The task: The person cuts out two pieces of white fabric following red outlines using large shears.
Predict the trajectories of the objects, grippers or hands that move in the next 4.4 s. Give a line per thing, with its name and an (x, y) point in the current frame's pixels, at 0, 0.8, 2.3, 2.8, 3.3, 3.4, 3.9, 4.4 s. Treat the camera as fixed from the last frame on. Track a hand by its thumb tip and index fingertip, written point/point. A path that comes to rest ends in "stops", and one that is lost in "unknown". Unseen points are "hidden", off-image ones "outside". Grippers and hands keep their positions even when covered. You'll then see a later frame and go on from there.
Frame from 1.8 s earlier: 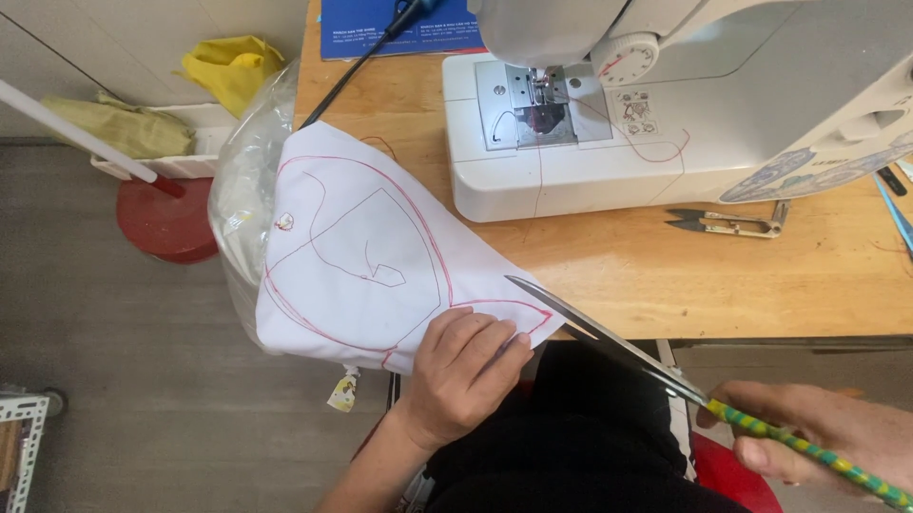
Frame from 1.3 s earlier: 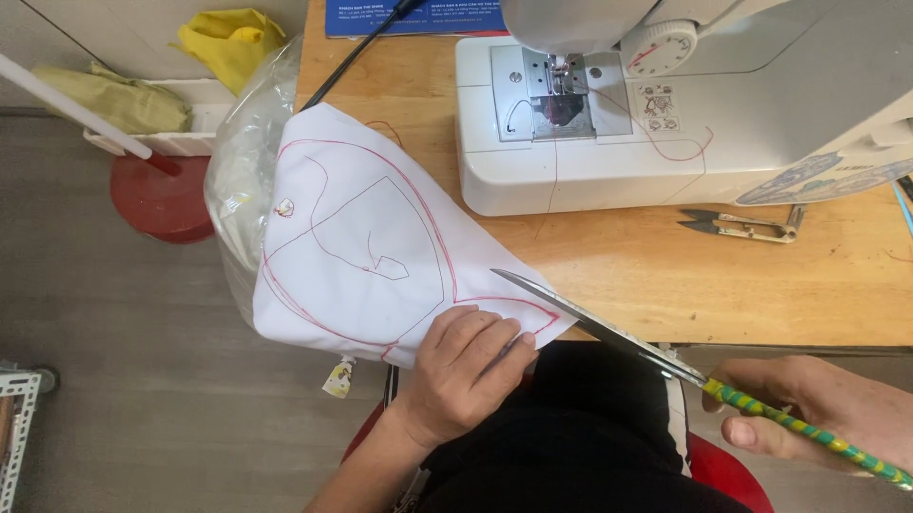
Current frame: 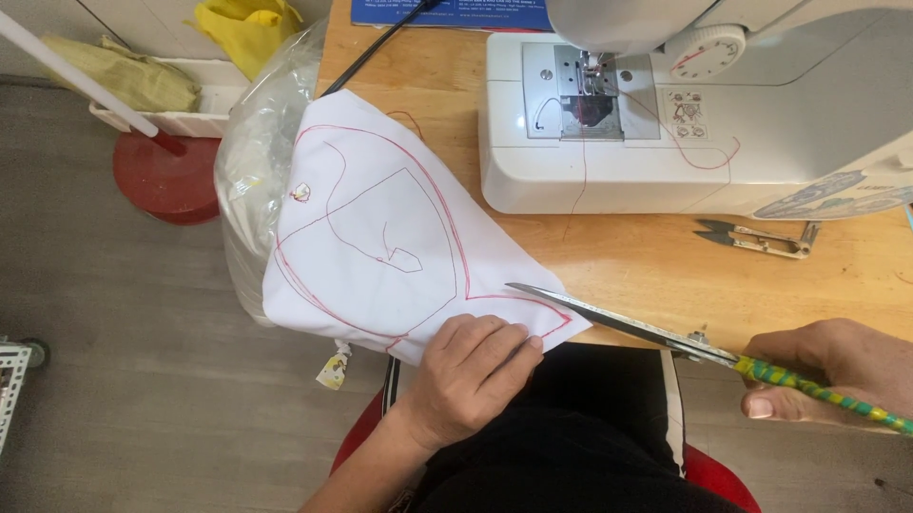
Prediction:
large shears with green and yellow handles: (699, 351) (696, 321) (678, 300) (682, 325) (646, 348) (635, 359) (596, 389) (597, 401)
white fabric with red fish outline: (392, 239) (384, 240) (382, 243) (381, 245) (376, 246) (376, 248) (387, 233) (411, 242)
left hand: (534, 345)/(535, 344) (519, 342)/(521, 348) (517, 352)/(515, 355) (505, 359)/(510, 357) (497, 364)/(506, 361) (497, 361)/(506, 362) (456, 346)/(434, 287) (481, 327)/(468, 296)
right hand: (739, 404)/(764, 401) (750, 374)/(767, 357) (734, 354)/(756, 323) (735, 372)/(761, 360) (702, 382)/(716, 397) (689, 398)/(696, 412) (642, 439)/(616, 473) (656, 457)/(608, 482)

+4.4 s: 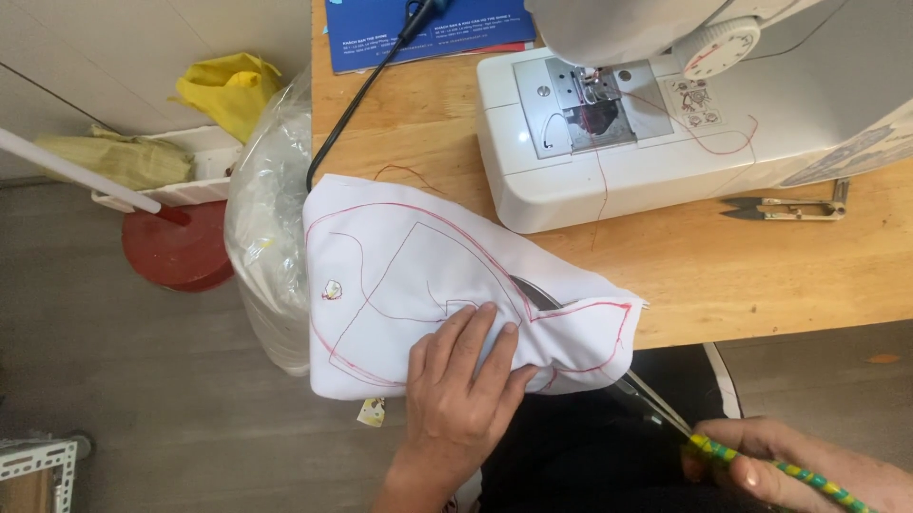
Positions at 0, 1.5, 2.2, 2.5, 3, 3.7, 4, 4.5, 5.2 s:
large shears with green and yellow handles: (660, 409) (708, 329) (710, 322) (713, 328) (724, 363) (692, 412) (676, 403) (677, 407) (663, 413)
white fabric with red fish outline: (442, 288) (411, 283) (415, 281) (418, 281) (423, 279) (439, 288) (449, 288) (468, 287) (473, 303)
left hand: (531, 361)/(511, 331) (454, 368)/(448, 360) (455, 369)/(451, 359) (468, 371)/(453, 360) (494, 358)/(500, 363) (528, 352)/(532, 360) (555, 353)/(550, 365) (522, 361)/(497, 306) (526, 362)/(495, 315)
right hand: (741, 463)/(690, 492) (784, 377)/(789, 351) (782, 377)/(788, 340) (782, 379)/(791, 346) (803, 413)/(796, 403) (781, 441)/(749, 483) (753, 439)/(713, 478) (761, 467)/(706, 494) (726, 484)/(694, 492)

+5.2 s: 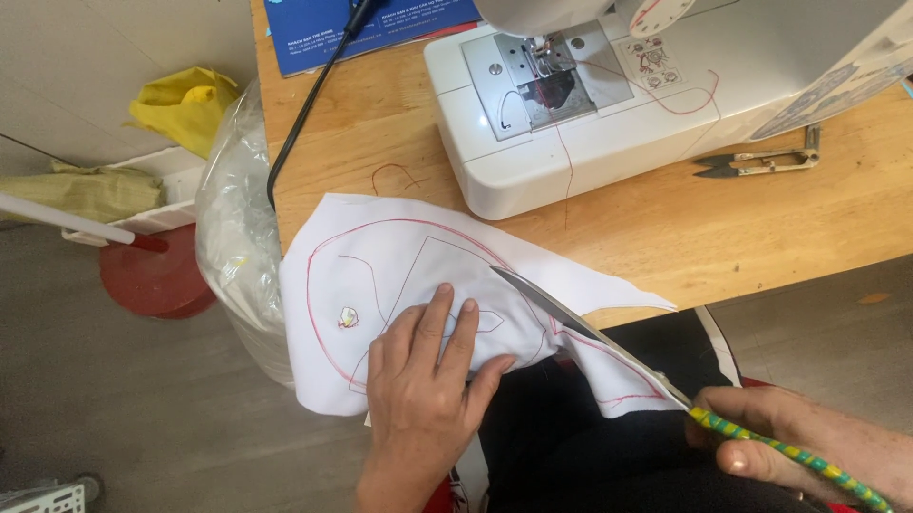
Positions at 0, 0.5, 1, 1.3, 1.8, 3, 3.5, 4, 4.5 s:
large shears with green and yellow handles: (659, 386) (657, 393) (660, 390) (656, 384) (663, 380) (651, 347) (658, 347) (642, 336) (706, 362)
white fabric with red fish outline: (449, 299) (448, 307) (440, 321) (433, 322) (431, 320) (413, 322) (416, 316) (421, 319) (419, 308)
left hand: (511, 353)/(473, 308) (506, 354)/(473, 322) (497, 368)/(452, 346) (491, 358)/(451, 334) (508, 354)/(489, 336) (494, 358)/(480, 344) (493, 369)/(454, 338) (471, 361)/(455, 342) (484, 369)/(451, 328)
right hand: (727, 452)/(698, 461) (744, 448)/(682, 436) (739, 438)/(700, 470) (732, 434)/(700, 464) (728, 431)/(699, 444) (718, 389)/(711, 401) (715, 391)/(739, 400) (700, 388)/(704, 389) (761, 416)/(774, 433)

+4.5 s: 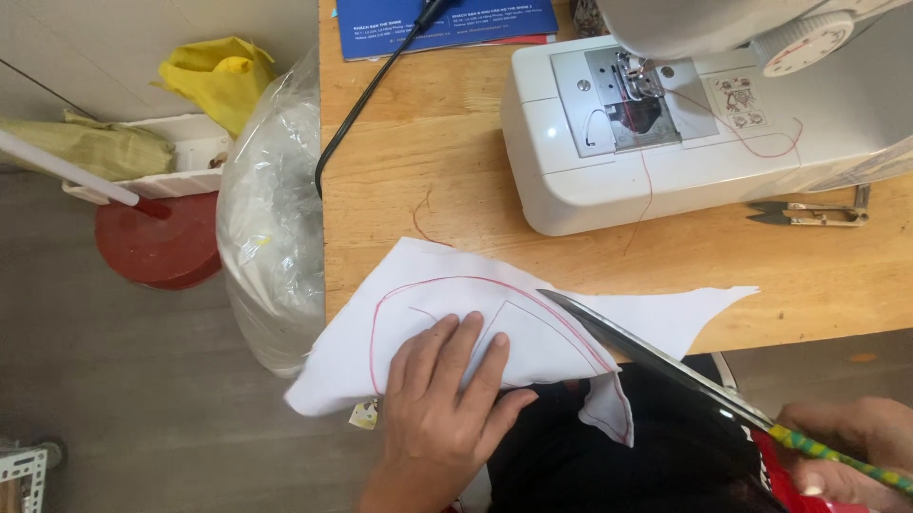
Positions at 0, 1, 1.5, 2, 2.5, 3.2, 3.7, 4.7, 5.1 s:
large shears with green and yellow handles: (730, 405) (736, 397) (718, 392) (738, 392) (734, 382) (723, 359) (696, 340) (669, 311) (658, 305)
white fabric with red fish outline: (471, 316) (508, 317) (504, 319) (505, 321) (506, 323) (501, 326) stops
left hand: (534, 389)/(503, 342) (570, 357)/(574, 363) (568, 357)/(571, 364) (564, 362)/(568, 370) (562, 364)/(568, 380) (558, 371)/(562, 382) (563, 376)/(563, 387) (558, 383)/(561, 392) (555, 384)/(559, 393)
right hand: (787, 467)/(792, 485) (805, 462)/(791, 469) (769, 465)/(765, 451) (806, 451)/(797, 462) (815, 441)/(788, 443) (787, 427)/(799, 413) (772, 401)/(754, 384) (729, 375)/(727, 334) (723, 373)/(727, 332)

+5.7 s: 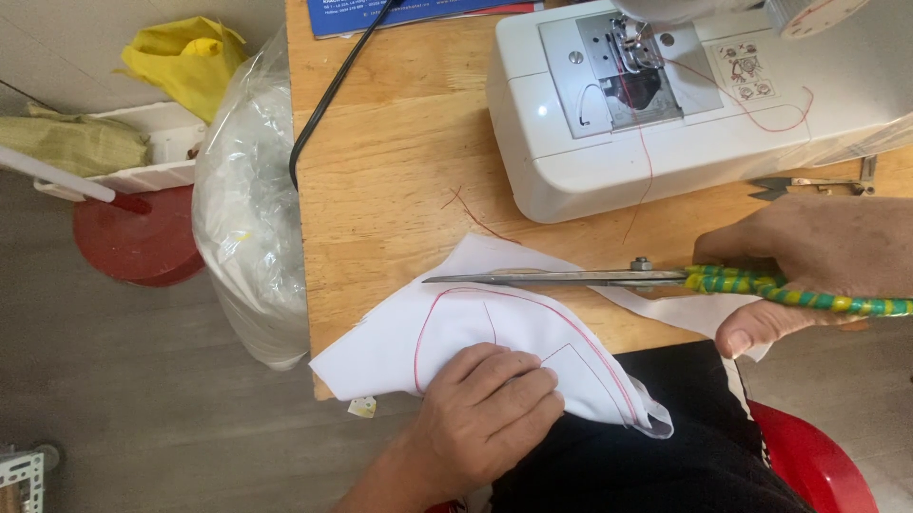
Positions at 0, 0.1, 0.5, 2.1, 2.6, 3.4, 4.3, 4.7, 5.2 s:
large shears with green and yellow handles: (642, 278) (631, 276) (625, 270) (792, 423) (898, 455) (878, 479) (885, 430) (880, 435) (897, 443)
white fabric with red fish outline: (491, 335) (491, 335) (494, 342) (505, 319) (627, 307) (694, 285) (686, 274) (685, 275) (677, 280)
left hand: (546, 393)/(552, 402) (548, 395)/(552, 403) (551, 404)/(548, 416) (558, 437)/(608, 368) (744, 347)/(753, 295) (839, 310)/(877, 303) (844, 312)/(868, 305) (840, 316)/(866, 309) (837, 328)/(859, 323)
right hand: (709, 349)/(719, 295) (702, 350)/(710, 290) (691, 343)/(728, 285) (860, 488)/(835, 493) outside outside outside/(897, 478) outside outside

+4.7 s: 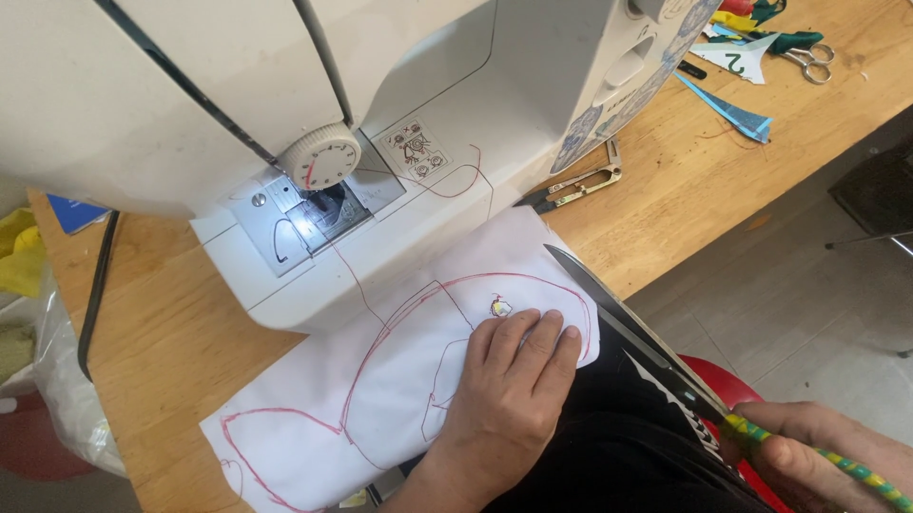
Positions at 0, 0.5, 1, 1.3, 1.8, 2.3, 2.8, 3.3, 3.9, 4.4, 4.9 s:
large shears with green and yellow handles: (693, 395) (714, 393) (725, 386) (728, 375) (694, 370) (700, 364) (690, 353) (671, 342) (658, 331) (644, 327) (667, 319)
white fabric with red fish outline: (414, 368) (407, 376) (404, 384) (392, 394) (391, 397) (388, 399) (383, 407) (375, 414) (371, 420) (365, 425) (359, 436)
left hand: (551, 351)/(571, 335) (550, 366)/(567, 352) (544, 382)/(563, 369) (540, 392)/(552, 382) (537, 393)/(552, 385) (531, 401)/(548, 389) (521, 416)/(541, 406) (515, 427)/(534, 416) (505, 439)/(527, 430) (501, 447)/(518, 440) (482, 463)/(497, 455)
right hand: (755, 433)/(717, 478) (777, 434)/(759, 469) (782, 427)/(789, 451) (799, 428)/(796, 427) (763, 418)/(753, 424) (767, 418)/(749, 412) (766, 415)/(753, 392) (743, 393)/(738, 377) (732, 385)/(723, 363) (716, 373)/(714, 353) (733, 371)/(737, 351)

